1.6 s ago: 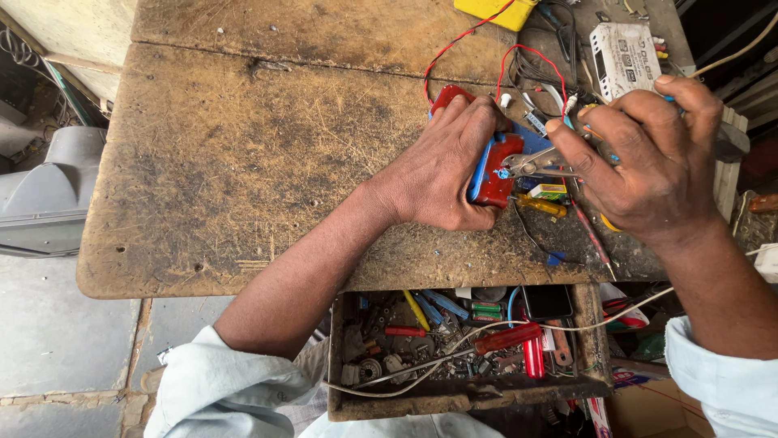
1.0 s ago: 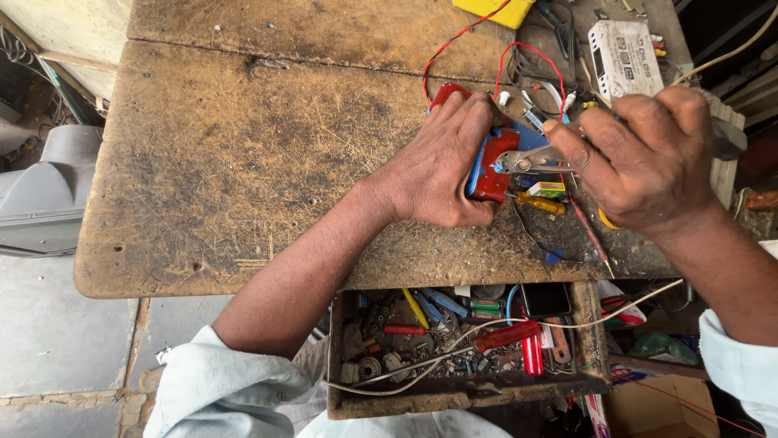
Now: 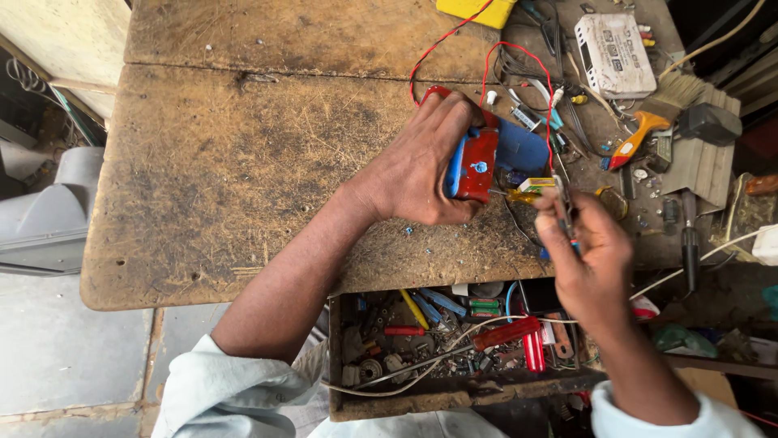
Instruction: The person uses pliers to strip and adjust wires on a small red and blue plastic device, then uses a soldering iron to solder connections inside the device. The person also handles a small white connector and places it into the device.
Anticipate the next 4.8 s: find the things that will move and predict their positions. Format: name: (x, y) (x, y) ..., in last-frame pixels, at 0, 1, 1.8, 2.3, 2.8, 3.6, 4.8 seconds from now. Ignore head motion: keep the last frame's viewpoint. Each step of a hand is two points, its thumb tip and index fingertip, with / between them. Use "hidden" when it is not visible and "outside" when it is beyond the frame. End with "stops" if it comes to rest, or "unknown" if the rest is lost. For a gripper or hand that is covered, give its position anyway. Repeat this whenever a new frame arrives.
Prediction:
red and blue plastic device housing: (472, 164) (459, 144) (414, 185) (428, 222) (428, 222) (420, 210) (421, 204)
wire stripper pliers with blue-orange handles: (565, 217) (573, 216) (580, 214) (581, 217) (578, 210) (560, 209) (562, 227)
left hand: (473, 204)/(480, 122) (455, 199)/(465, 97) (421, 232)/(358, 162) (461, 268)/(387, 235) (404, 162)/(395, 137) (429, 175)/(399, 169) (417, 166)/(399, 155)
right hand: (543, 221)/(547, 197) (545, 228)/(580, 193) (555, 224)/(588, 198) (556, 221)/(585, 198) (553, 223)/(581, 200) (540, 221)/(569, 191) (538, 233)/(570, 199)

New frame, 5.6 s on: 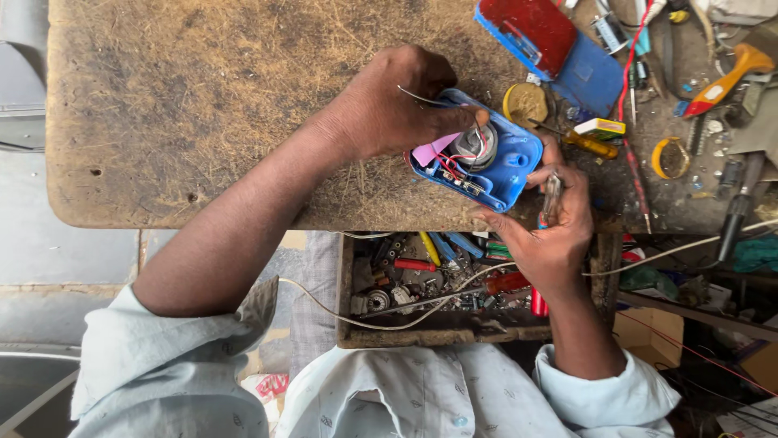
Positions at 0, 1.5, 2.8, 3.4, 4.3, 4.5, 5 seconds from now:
red and blue plastic device housing: (477, 152) (477, 137) stops
wire stripper pliers with blue-orange handles: (550, 204) (567, 170) (577, 153) (554, 179) (615, 208) (588, 183) (571, 160)
left hand: (480, 120)/(451, 104) (478, 124)/(463, 88) (477, 117)/(456, 100) (469, 123)/(453, 108) (468, 117)/(449, 105) (469, 118)/(448, 104) (469, 121)/(452, 99)
right hand: (473, 208)/(530, 170) (559, 217)/(572, 153) (565, 166)/(569, 145) (550, 191)/(549, 152) (601, 233)/(611, 214) (617, 209)/(610, 163) (572, 187)/(566, 135)

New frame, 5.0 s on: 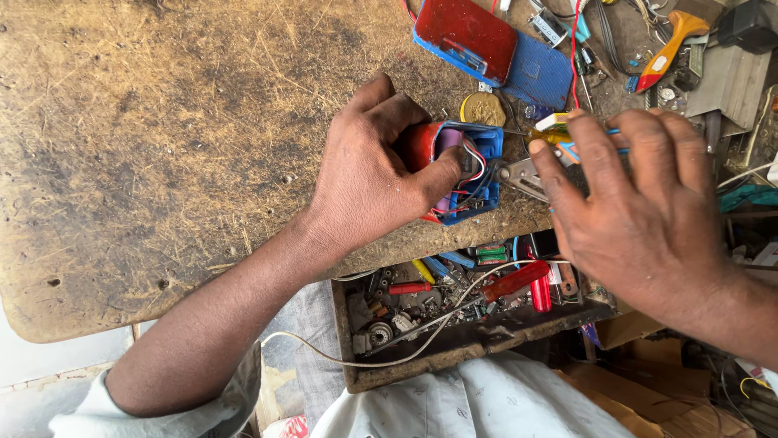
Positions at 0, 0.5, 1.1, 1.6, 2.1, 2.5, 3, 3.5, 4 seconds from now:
wire stripper pliers with blue-orange handles: (553, 170) (566, 167) (528, 199) (596, 206) (567, 206) (575, 202) (558, 172) (578, 163) (580, 175)
right hand: (559, 195)/(545, 148) (546, 178)/(565, 164) (545, 200)/(541, 172) (594, 200)/(563, 206) (568, 223)/(568, 196) (584, 212)/(580, 185) (562, 198)/(548, 155) (536, 195)/(527, 150) (545, 191)/(537, 158)

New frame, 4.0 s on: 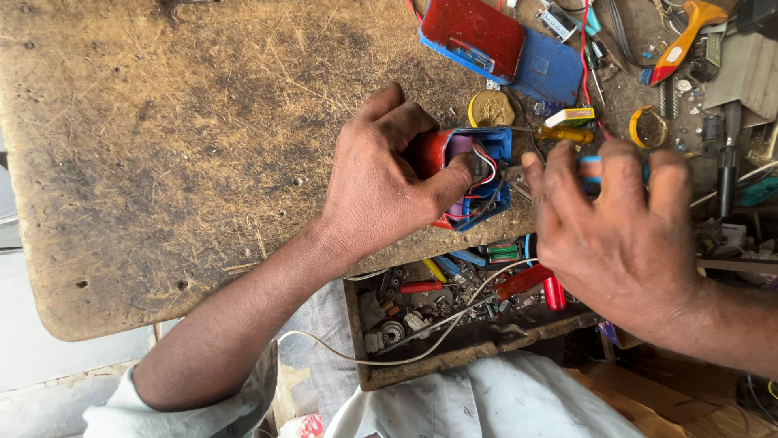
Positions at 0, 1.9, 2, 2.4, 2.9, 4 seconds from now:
red and blue plastic device housing: (466, 176) hidden (408, 158) (414, 158) (414, 158) (421, 165)
wire stripper pliers with blue-orange handles: (585, 173) (463, 326) (442, 313) stops
small blue-handled cutters: (458, 260) (458, 260) (458, 260) (435, 280) (449, 270) (510, 281)
right hand: (558, 188)/(548, 154) (474, 337)/(470, 310) (464, 311)/(463, 290) (441, 287)/(448, 266) (455, 286)/(453, 268) (519, 299)/(492, 276)

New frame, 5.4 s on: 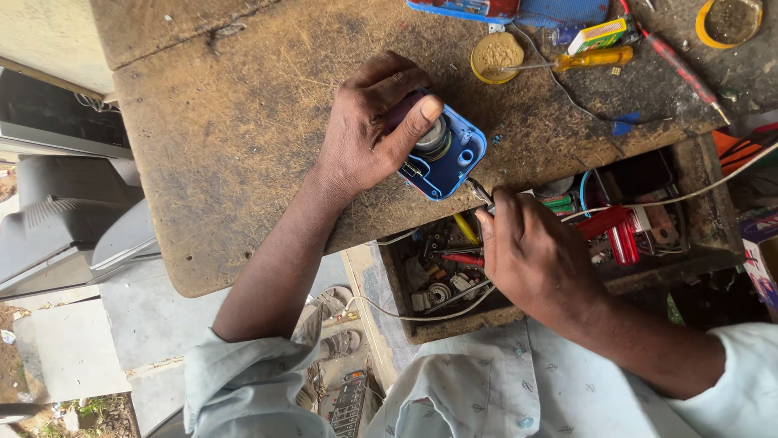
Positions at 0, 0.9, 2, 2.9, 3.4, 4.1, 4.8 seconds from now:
red and blue plastic device housing: (438, 146) (448, 159) (438, 160) (439, 155) (441, 152) (434, 163) (408, 147)
small blue-handled cutters: (485, 200) (497, 233) (475, 204) (475, 211) (480, 194) (492, 245) (510, 218)
left hand: (441, 110)/(431, 83) (453, 120)/(435, 95) (450, 121)/(428, 88) (445, 115)/(429, 93) (447, 117)/(427, 91) (447, 121)/(433, 99) (422, 203)/(350, 44)
right hand: (483, 222)/(499, 199) (487, 228)/(493, 242) (479, 221)/(489, 213) (479, 226)/(489, 182) (481, 219)/(496, 203) (482, 233)/(478, 242) (492, 235)/(496, 206)

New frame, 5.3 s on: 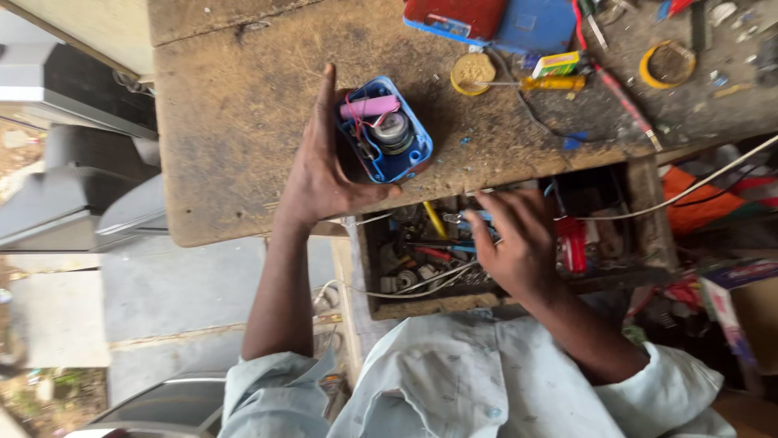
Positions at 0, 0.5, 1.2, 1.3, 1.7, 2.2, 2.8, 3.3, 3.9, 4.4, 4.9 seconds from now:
red and blue plastic device housing: (383, 131) (380, 129) (385, 123) (385, 126) (392, 127) (394, 127) (396, 128) stops
small white connector with metal leads: hidden hidden outside outside (436, 185) (430, 174) (429, 168) (422, 170) (425, 175) stops
left hand: (401, 196)/(322, 69) (377, 178)/(316, 63) (371, 157)/(340, 79) (374, 159)/(341, 81) (395, 170)/(339, 81) (398, 175)/(340, 80) (402, 179)/(343, 80) (406, 181)/(345, 79) (409, 188)/(346, 79) (409, 189)/(347, 79) (412, 186)/(356, 85)

